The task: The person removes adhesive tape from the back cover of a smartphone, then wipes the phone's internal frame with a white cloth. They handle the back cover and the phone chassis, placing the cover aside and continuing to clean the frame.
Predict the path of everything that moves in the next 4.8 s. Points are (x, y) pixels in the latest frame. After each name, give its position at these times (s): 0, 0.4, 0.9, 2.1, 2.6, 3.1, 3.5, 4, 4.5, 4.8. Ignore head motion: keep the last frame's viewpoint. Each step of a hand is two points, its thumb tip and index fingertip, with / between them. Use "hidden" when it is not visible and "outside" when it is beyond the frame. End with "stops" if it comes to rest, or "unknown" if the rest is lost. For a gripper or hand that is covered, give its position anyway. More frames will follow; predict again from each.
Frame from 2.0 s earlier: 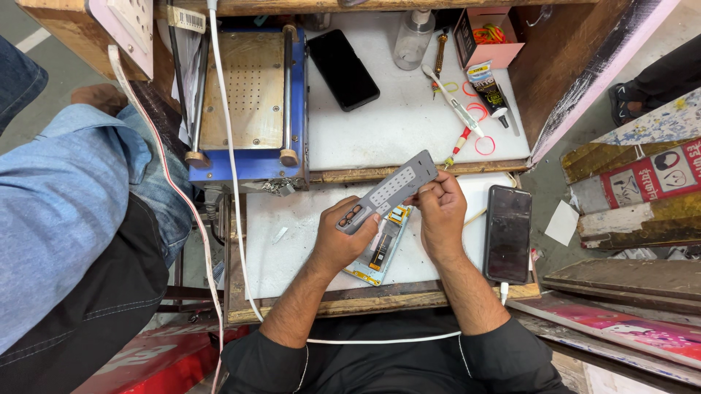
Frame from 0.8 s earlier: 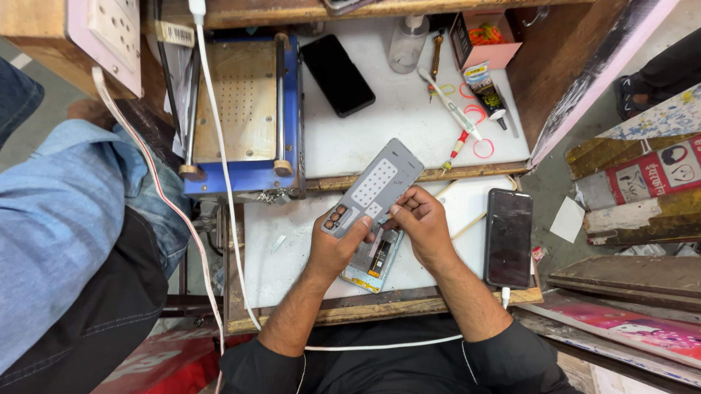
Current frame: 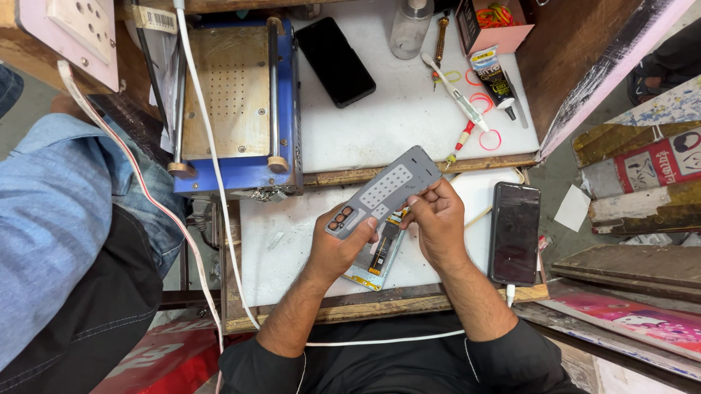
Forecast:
phone back cover, light blue with grey inside: (383, 193) (384, 191) (385, 193) (328, 203) (330, 205) stops
left hand: (372, 222)/(376, 216) (373, 221)/(378, 215) (375, 223)/(379, 218) (347, 211)/(350, 205) (366, 218)/(369, 211) (369, 220)/(373, 213) stops
right hand: (418, 195)/(415, 189) (426, 192)/(419, 193) (428, 188)/(419, 196) (385, 224)/(376, 214) (387, 219)/(385, 200) (390, 215)/(386, 207) (393, 212)/(387, 208) (388, 218)/(387, 217) (390, 216)/(390, 217) (394, 209)/(394, 219)

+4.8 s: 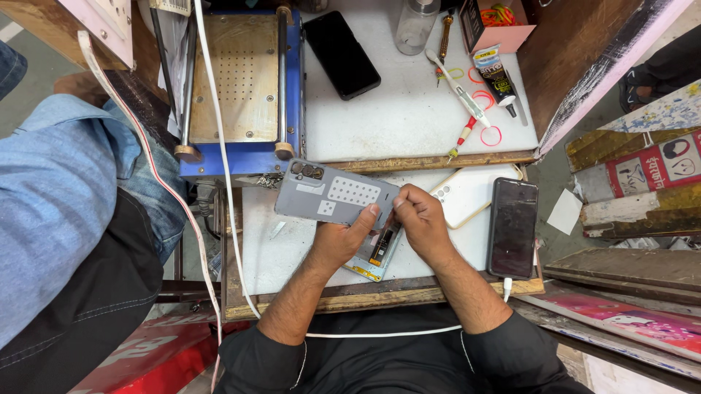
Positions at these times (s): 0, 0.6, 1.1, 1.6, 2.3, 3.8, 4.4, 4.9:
phone back cover, light blue with grey inside: (336, 195) (333, 195) (292, 232) (283, 247) stops
open phone chassis: (376, 240) (376, 240) (376, 240) (376, 240) (422, 239) (418, 225) (427, 226) (465, 217)
white toothbrush: (459, 90) (459, 90) (459, 90) (459, 90) (459, 90) (390, 193) (372, 243) (371, 238)
left hand: (374, 209)/(378, 205) (368, 209)/(371, 201) (320, 236)/(315, 224) (324, 272)/(311, 236) (416, 287)/(389, 239) (373, 236)/(374, 206) (348, 262)/(345, 253) (332, 262)/(335, 261)
right hand: (395, 201)/(394, 210) (387, 207)/(384, 200) (444, 208)/(434, 176) (416, 235)/(399, 216) (454, 210)/(414, 188) (456, 193)/(408, 182) (483, 206)/(429, 182) (531, 199)/(470, 168)

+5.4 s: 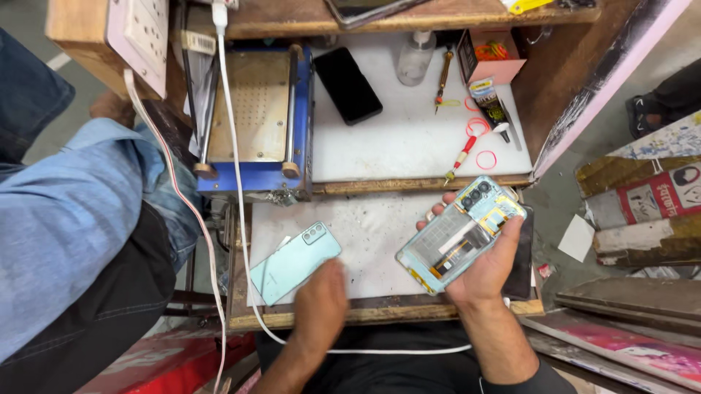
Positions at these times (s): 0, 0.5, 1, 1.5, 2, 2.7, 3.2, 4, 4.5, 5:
open phone chassis: (460, 234) (427, 250) (423, 272) (418, 280) (416, 281) (423, 254) (448, 239) (457, 237) (430, 260) (423, 284)
white toothbrush: (369, 249) (367, 243) (327, 216) (350, 226) (345, 226) (391, 294) (379, 287) (400, 299) (386, 266) (384, 264)
left hand: (349, 280)/(350, 276) (351, 265)/(344, 261) (322, 248)/(322, 246) (346, 260)/(345, 256) (341, 257)/(339, 253) (375, 308)/(371, 306) (361, 300)/(363, 301) (360, 292)/(359, 289) (355, 278)/(354, 271) (343, 267)/(340, 258)
right hand: (524, 216)/(464, 187) (474, 216)/(416, 207) (459, 220)/(395, 225) (461, 232)/(392, 221) (455, 235)/(389, 222) (459, 209)/(409, 192) (500, 219)/(464, 174) (523, 222)/(496, 179) (470, 229)/(441, 198) (444, 249)/(410, 224)

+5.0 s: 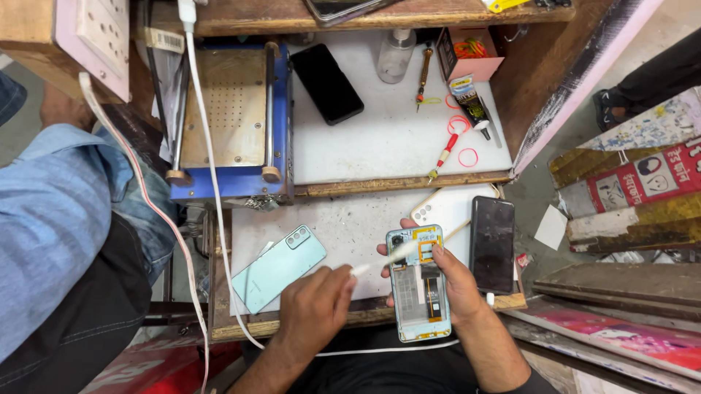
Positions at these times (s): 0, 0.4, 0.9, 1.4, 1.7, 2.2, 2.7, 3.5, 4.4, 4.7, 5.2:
phone back cover, light blue with grey inside: (278, 268) (278, 268) (278, 268) (278, 268) (278, 268) (278, 268) (278, 268) (278, 268) (285, 265) (291, 259) (294, 264)
open phone chassis: (418, 283) (416, 288) (414, 293) (419, 294) (420, 304) (411, 304) (399, 294) (398, 288) (378, 261) (374, 251) (373, 256)
white toothbrush: (378, 264) (364, 251) (347, 237) (401, 114) stops
left hand: (338, 268)/(334, 259) (338, 271)/(334, 266) (337, 256)/(335, 243) (384, 245)/(388, 236) (377, 264)/(377, 266) (364, 272)/(367, 273) (347, 271)/(359, 261) (327, 252)/(327, 248) (286, 285)/(284, 251) (289, 270)/(281, 254) (266, 244)/(261, 243)
right hand: (439, 248)/(404, 224) (428, 253)/(398, 228) (425, 257)/(393, 240) (426, 250)/(389, 252) (412, 254)/(381, 248) (407, 259)/(368, 244) (399, 247)/(361, 237) (399, 240)/(365, 235) (404, 240)/(399, 212) (402, 243)/(411, 207) (390, 275)/(397, 246)

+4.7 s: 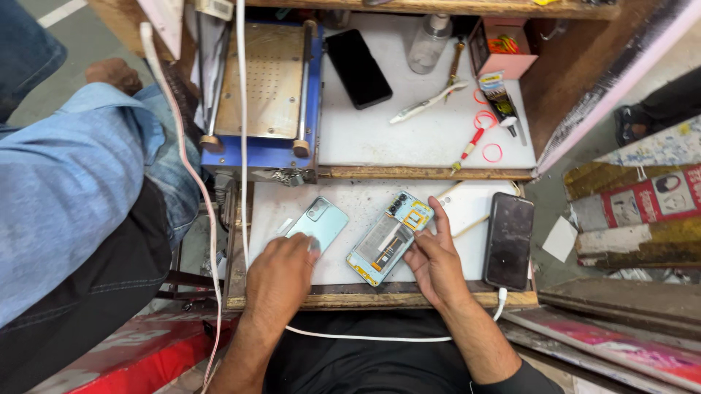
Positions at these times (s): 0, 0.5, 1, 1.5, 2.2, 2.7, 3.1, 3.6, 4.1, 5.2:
phone back cover, light blue with grey inside: (308, 236) (309, 242) (304, 242) (301, 229) (349, 237) (361, 240) stops
open phone chassis: (389, 239) (387, 244) (381, 246) (383, 237) (356, 247) stops
black and yellow glue tube: (497, 100) (497, 100) (497, 100) (497, 100) (497, 100) (497, 100) (504, 100) (520, 121) (377, 268) (323, 247)
small black glue cap: (513, 131) (513, 131) (513, 131) (513, 131) (513, 131) (513, 131) (526, 148) (543, 168) (413, 269) (423, 244)
left hand: (305, 247)/(299, 231) (285, 219)/(280, 218) (313, 265)/(297, 230) (304, 256)/(295, 226) (349, 267)/(349, 231) (362, 269)/(362, 233) (322, 251)/(321, 238) (318, 253)/(317, 240) (349, 274)/(352, 253) (311, 257)/(319, 246)
right hand: (418, 233)/(430, 199) (403, 263)/(412, 236) (389, 280)/(393, 257) (408, 254)/(425, 223) (409, 256)/(408, 242) (469, 216)/(470, 200) (505, 133)/(517, 113) (515, 163)/(530, 146) (398, 275)/(401, 253) (426, 246)/(424, 237)

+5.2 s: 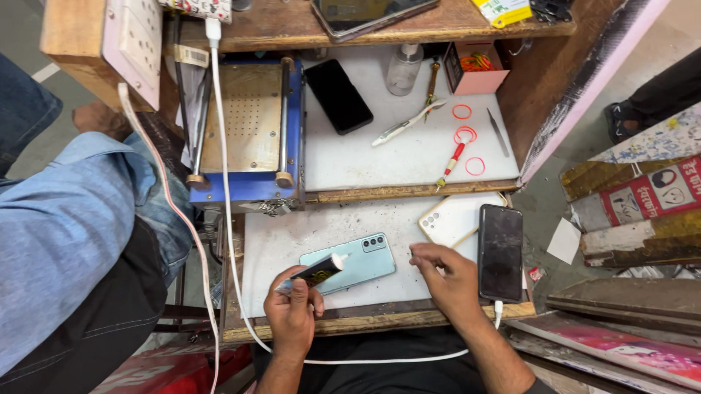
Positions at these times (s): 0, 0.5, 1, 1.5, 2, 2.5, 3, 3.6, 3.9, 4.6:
phone back cover, light blue with grey inside: (348, 263) (348, 263) (349, 266) (418, 212) (426, 206) (446, 201) stops
black and yellow glue tube: (313, 273) (314, 271) (298, 262) (278, 275) (279, 272) (341, 246) (381, 238) (379, 238) (378, 239) (368, 238)
small black glue cap: (416, 258) (410, 242) (404, 227) stops
left hand: (303, 283)/(312, 271) (293, 285)/(306, 262) (279, 287)/(287, 254) (272, 290)/(266, 270) (264, 282)/(261, 267) (322, 255)/(325, 240) (361, 239)/(362, 228) (360, 240)/(360, 228) (357, 239)/(359, 228) (349, 241)/(348, 231)
right hand: (417, 261)/(414, 252) (383, 258)/(379, 234) (366, 290)/(364, 254) (436, 236)/(413, 219) (424, 232)/(422, 221) (449, 228)/(437, 223) stops

